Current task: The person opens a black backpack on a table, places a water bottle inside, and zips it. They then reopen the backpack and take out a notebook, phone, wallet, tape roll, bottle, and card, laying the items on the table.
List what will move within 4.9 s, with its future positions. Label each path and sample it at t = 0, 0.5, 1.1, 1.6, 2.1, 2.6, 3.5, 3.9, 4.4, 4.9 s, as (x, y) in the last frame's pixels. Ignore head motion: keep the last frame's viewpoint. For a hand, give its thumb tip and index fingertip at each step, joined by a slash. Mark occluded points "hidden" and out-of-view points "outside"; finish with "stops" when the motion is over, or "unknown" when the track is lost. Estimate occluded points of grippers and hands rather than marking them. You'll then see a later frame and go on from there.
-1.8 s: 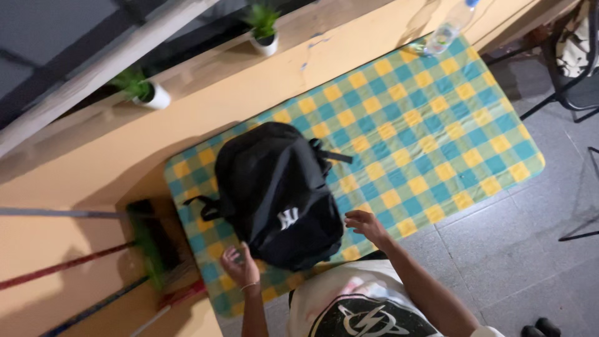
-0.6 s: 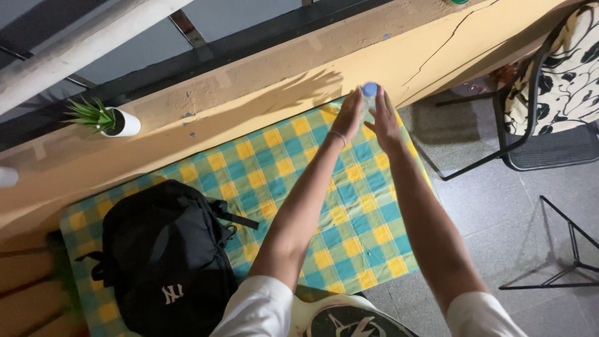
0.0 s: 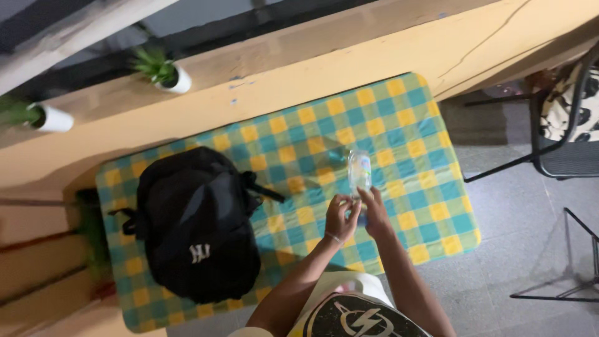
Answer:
clear water bottle with blue cap: (360, 180) (282, 256) (284, 267) (269, 251) (244, 261) (245, 240) (241, 217) (245, 219) (245, 220) (236, 230)
left hand: (358, 203)/(354, 206) (280, 233)/(277, 229) (263, 226)/(247, 204) (248, 206)/(259, 188) (241, 203)/(237, 199) (244, 199)/(239, 196) (244, 204)/(238, 200) (246, 207)/(241, 202) (245, 209)/(242, 206) (247, 215)/(240, 206)
right hand: (362, 190)/(365, 183) (291, 267)/(297, 253) (293, 278)/(299, 263) (276, 264)/(282, 252) (247, 279)/(259, 256) (248, 257)/(261, 238) (228, 225)/(252, 208) (239, 232)/(247, 242) (237, 223)/(246, 226) (246, 202)/(244, 192)

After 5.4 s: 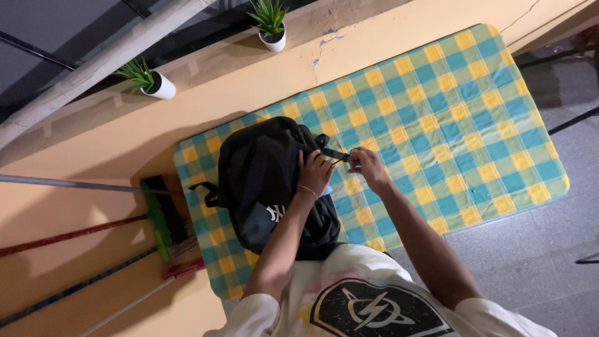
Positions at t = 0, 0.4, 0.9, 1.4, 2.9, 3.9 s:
left hand: (337, 165)/(333, 162) (325, 171)/(325, 168) (351, 169)/(350, 156) (342, 168)/(335, 156) (336, 175)/(332, 155) (335, 172)/(330, 167)

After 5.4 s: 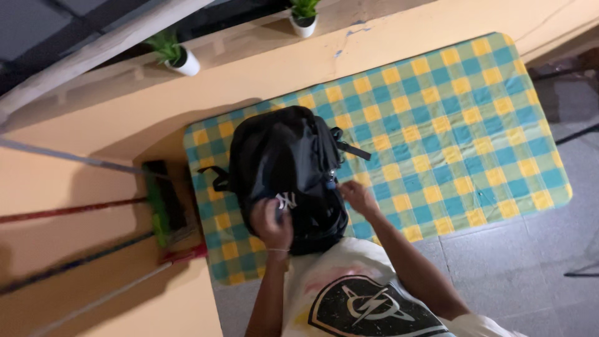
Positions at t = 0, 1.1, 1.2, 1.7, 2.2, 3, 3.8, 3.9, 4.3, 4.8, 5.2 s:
black backpack with white logo: (286, 178) (287, 185) (287, 186) (285, 193) (288, 194) (288, 186) (285, 182) (286, 182) (291, 181) (293, 179) (295, 177)
left hand: (285, 208)/(276, 201) (273, 224)/(277, 232) (273, 224)/(278, 231) (245, 201)/(249, 202) (289, 207)/(291, 211) (294, 198)/(282, 197) (254, 220)/(253, 222) (258, 217)/(254, 218) (279, 221)/(264, 214) (271, 228)/(250, 224) (339, 179)/(341, 172)
right hand: (332, 180)/(335, 179) (323, 222)/(331, 229) (326, 219)/(332, 226) (340, 186)/(350, 198) (311, 235)/(305, 202) (336, 201)/(343, 195) (324, 213)/(338, 208) (327, 207)/(341, 198) (332, 199)/(340, 194) (342, 199)/(342, 200) (354, 166)/(353, 159)

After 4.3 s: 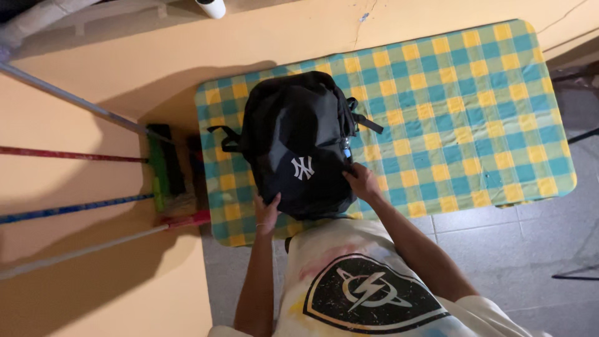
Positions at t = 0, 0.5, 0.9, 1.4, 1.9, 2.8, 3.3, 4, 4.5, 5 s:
left hand: (282, 188)/(267, 181) (273, 193)/(253, 187) (349, 148)/(351, 140) (349, 141)/(349, 127) (345, 138)/(349, 128) (348, 147)/(349, 128) (348, 146)/(349, 128) (364, 138)/(371, 135) (355, 143)/(355, 123) (345, 125)/(347, 121)
right hand: (338, 169)/(346, 166) (348, 171)/(348, 173) (363, 138)/(363, 131) (348, 144)/(348, 130) (349, 141)/(349, 129) (357, 138)/(361, 129) (367, 140)/(373, 130) (370, 144)/(374, 134) (380, 137)/(384, 127) (345, 134)/(353, 117)

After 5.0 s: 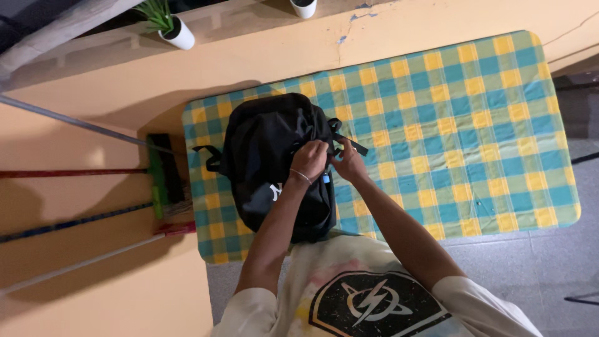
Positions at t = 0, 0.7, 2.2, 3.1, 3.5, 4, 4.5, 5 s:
clear water bottle with blue cap: (326, 175) (325, 170) (358, 229) (476, 146) (500, 76) (534, 31) (537, 34) (535, 37)
left hand: (325, 149)/(327, 145) (316, 174)/(321, 157) (364, 243)/(360, 211) (460, 175)/(459, 137) (491, 101)/(492, 65) (539, 50)/(535, 12) (545, 51)/(538, 14) (426, 157)/(421, 145)
right hand: (328, 156)/(336, 138) (318, 168)/(332, 162) (372, 238)/(378, 230) (517, 155)/(497, 142) (551, 71)/(521, 68) (593, 11)/(555, 20) outside/(566, 22) (478, 143)/(466, 143)

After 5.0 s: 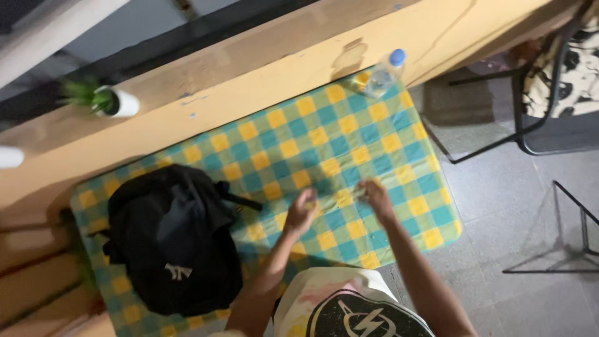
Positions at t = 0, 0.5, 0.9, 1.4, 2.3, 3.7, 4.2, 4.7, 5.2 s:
left hand: (320, 201)/(315, 188) (266, 267)/(265, 261) (137, 280)/(121, 281) (157, 273)/(158, 260) (147, 262)/(135, 245) (143, 291)/(153, 296) (164, 294)/(173, 296) (156, 287)/(164, 292) (153, 279)/(155, 288)
right hand: (362, 180)/(355, 178) (280, 249)/(281, 247) (221, 265)/(236, 245) (232, 250)/(237, 245) (228, 277)/(237, 279) (225, 279)/(233, 276) (154, 314)/(165, 304) (150, 302)/(152, 310) (164, 317)/(169, 321)

